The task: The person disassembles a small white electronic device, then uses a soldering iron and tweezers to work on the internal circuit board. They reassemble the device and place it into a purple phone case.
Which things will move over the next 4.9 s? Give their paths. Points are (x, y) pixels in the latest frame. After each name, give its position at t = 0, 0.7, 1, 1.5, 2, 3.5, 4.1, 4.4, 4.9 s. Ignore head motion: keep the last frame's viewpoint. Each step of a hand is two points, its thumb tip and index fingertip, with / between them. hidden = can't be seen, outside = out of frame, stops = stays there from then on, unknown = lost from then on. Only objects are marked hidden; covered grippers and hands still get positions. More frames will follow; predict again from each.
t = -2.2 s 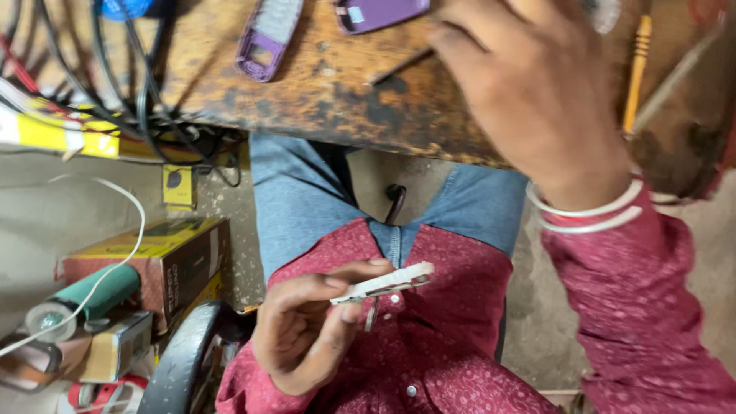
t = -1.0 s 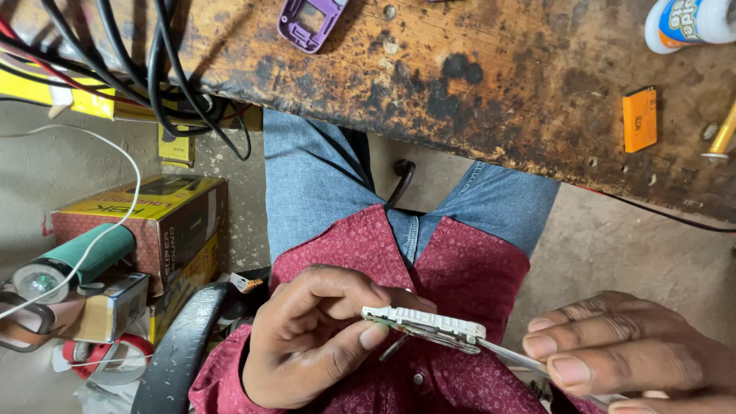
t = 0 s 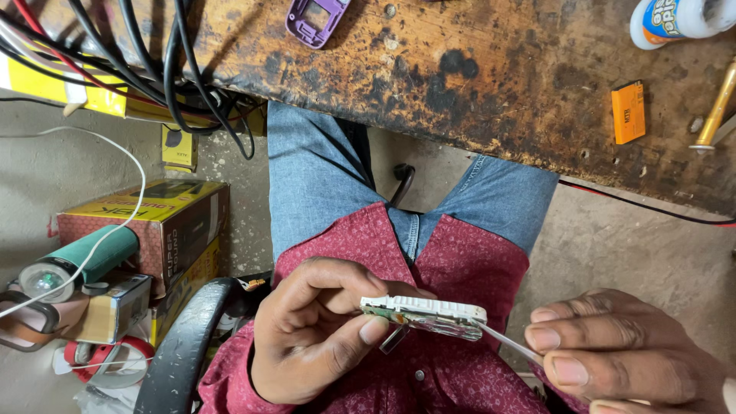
small white phone body with circuit board: (423, 315) (429, 304) (437, 315) (436, 314) (439, 305) (439, 298) (441, 312) (440, 314) (435, 308)
metal tweezers: (531, 354) (722, 364) (608, 340) (608, 362) (592, 348) (527, 353) (526, 372) (536, 396) (519, 392)
left hand: (370, 330)/(370, 291) (377, 321)/(373, 289) (387, 330)/(386, 304) (383, 329)/(386, 303) (387, 316)/(388, 288) (422, 311)/(424, 283) (418, 322)/(428, 298) (417, 347)/(432, 332) (414, 343)/(433, 317)
right hand: (577, 398)/(584, 397) (640, 386)/(628, 324) (507, 328)/(510, 275) (502, 327)/(506, 286) (494, 320)/(499, 277) (454, 312)/(468, 272) (455, 331)/(470, 300) (475, 358)/(482, 339) (456, 347)/(471, 338)

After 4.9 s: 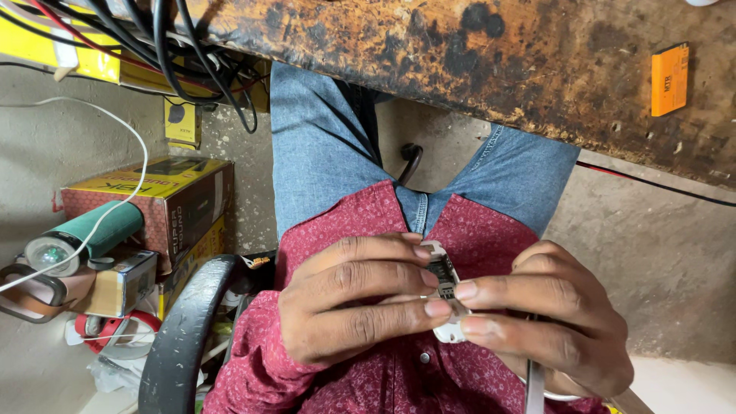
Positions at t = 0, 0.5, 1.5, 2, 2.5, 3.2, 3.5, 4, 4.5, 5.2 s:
small white phone body with circuit board: (444, 292) (421, 250) (439, 248) (445, 243) (441, 233) (369, 176) (378, 173) (400, 189) (383, 200) (343, 192)
metal tweezers: (535, 380) (530, 289) (528, 280) (539, 260) (519, 236) outside stops
left hand: (422, 329)/(443, 301) (405, 261)/(391, 236) (421, 265)/(420, 230) (429, 261)/(425, 234) (441, 249)/(452, 225) (357, 179)/(365, 159) (367, 187)/(371, 162) (393, 222)/(397, 176) (379, 232)/(384, 183) (337, 218)/(335, 175)
right hand: (466, 332)/(482, 323) (488, 298)/(482, 243) (477, 269)/(487, 225) (480, 250)/(497, 219) (469, 244)/(475, 206) (529, 47)/outside (397, 180)/(403, 138) (413, 190)/(420, 150) (377, 153)/(391, 128) outside

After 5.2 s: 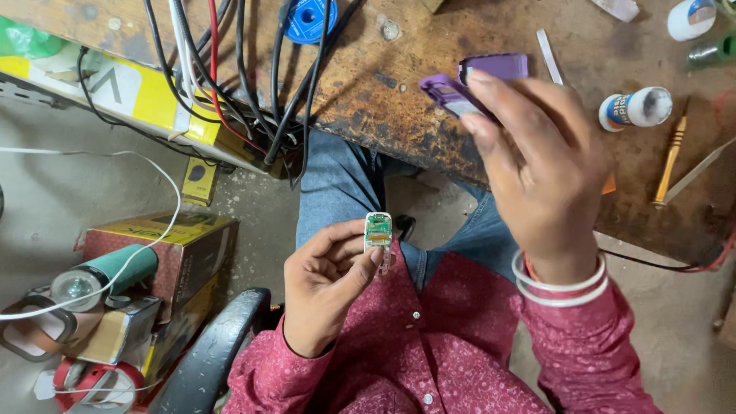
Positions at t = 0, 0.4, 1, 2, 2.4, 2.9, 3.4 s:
small white phone body with circuit board: (378, 239) (409, 263) (412, 303) (406, 238) (412, 251) (425, 245) (430, 248)
purple phone front shell with keypad: (460, 100) (462, 187) (435, 215) (457, 258) (448, 256) (431, 247) (432, 246)
left hand: (373, 258)/(372, 226) (392, 282)/(402, 248) (391, 309)/(408, 275) (402, 248)/(396, 210) (408, 252)/(403, 221) (418, 259)/(418, 227) (420, 264)/(422, 231)
right hand: (472, 123)/(479, 93) (477, 200)/(484, 169) (462, 249)/(427, 208) (487, 266)/(463, 232) (469, 276)/(463, 234) (434, 276)/(451, 242) (435, 276)/(450, 240)

